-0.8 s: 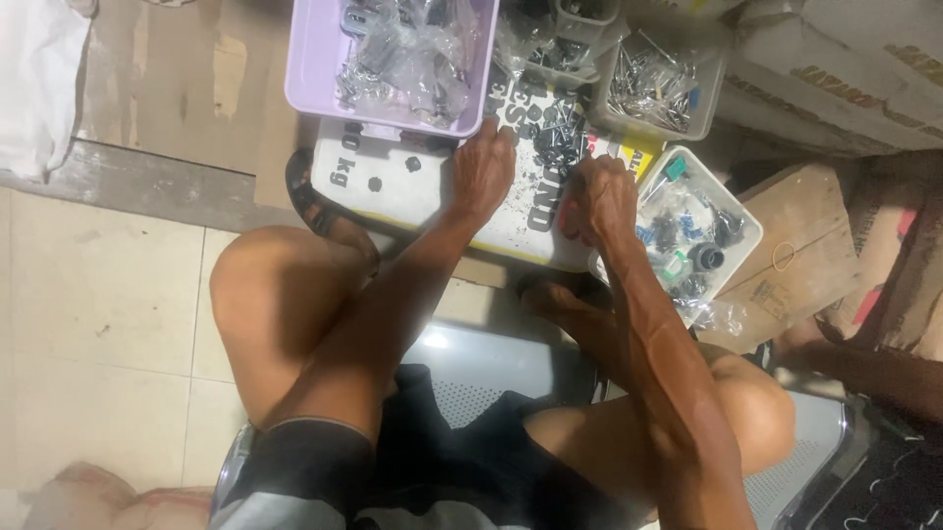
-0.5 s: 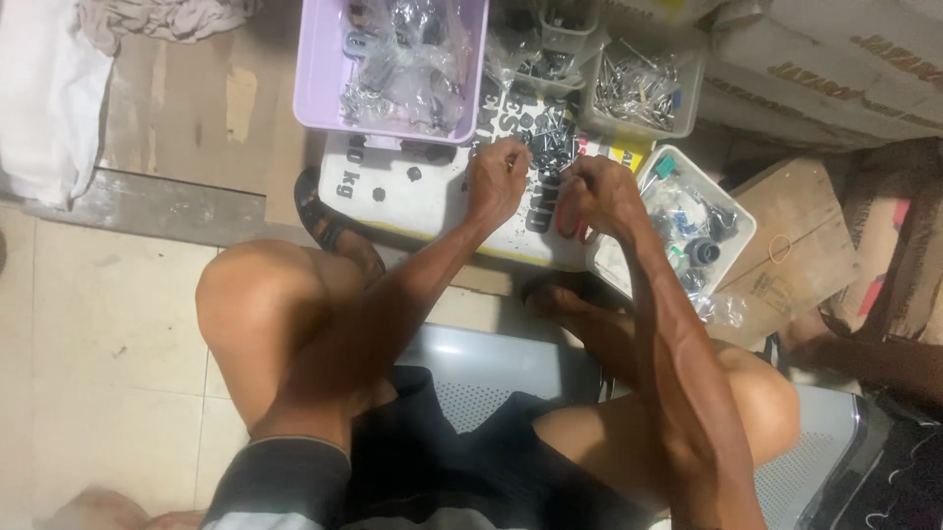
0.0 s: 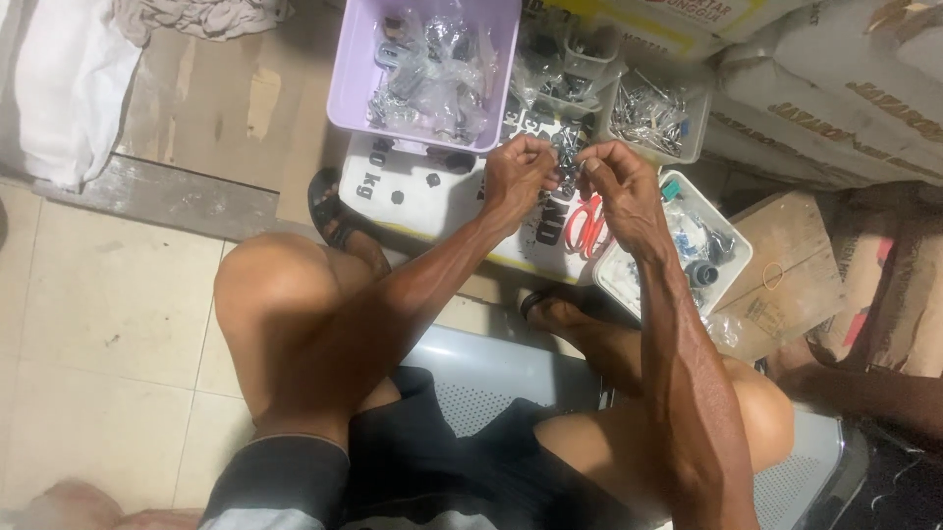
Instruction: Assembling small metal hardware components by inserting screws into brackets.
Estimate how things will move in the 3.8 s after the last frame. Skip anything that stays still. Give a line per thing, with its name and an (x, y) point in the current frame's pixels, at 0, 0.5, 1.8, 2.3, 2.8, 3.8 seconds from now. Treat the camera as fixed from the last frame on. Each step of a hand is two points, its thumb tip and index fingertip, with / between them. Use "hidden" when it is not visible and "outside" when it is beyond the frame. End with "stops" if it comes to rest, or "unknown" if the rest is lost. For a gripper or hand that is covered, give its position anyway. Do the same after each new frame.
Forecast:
small black metal bracket: (536, 155) (542, 156) (516, 160) hidden hidden hidden
left hand: (553, 153)/(550, 147) (554, 156)/(559, 151) (517, 175)/(518, 173) (573, 184)/(575, 179) (552, 172)/(552, 175) (564, 179)/(567, 169)
right hand: (587, 163)/(577, 158) (585, 163)/(576, 162) (604, 185)/(603, 185) (588, 189)/(595, 183) (586, 187)/(588, 160) (606, 178)/(614, 177)

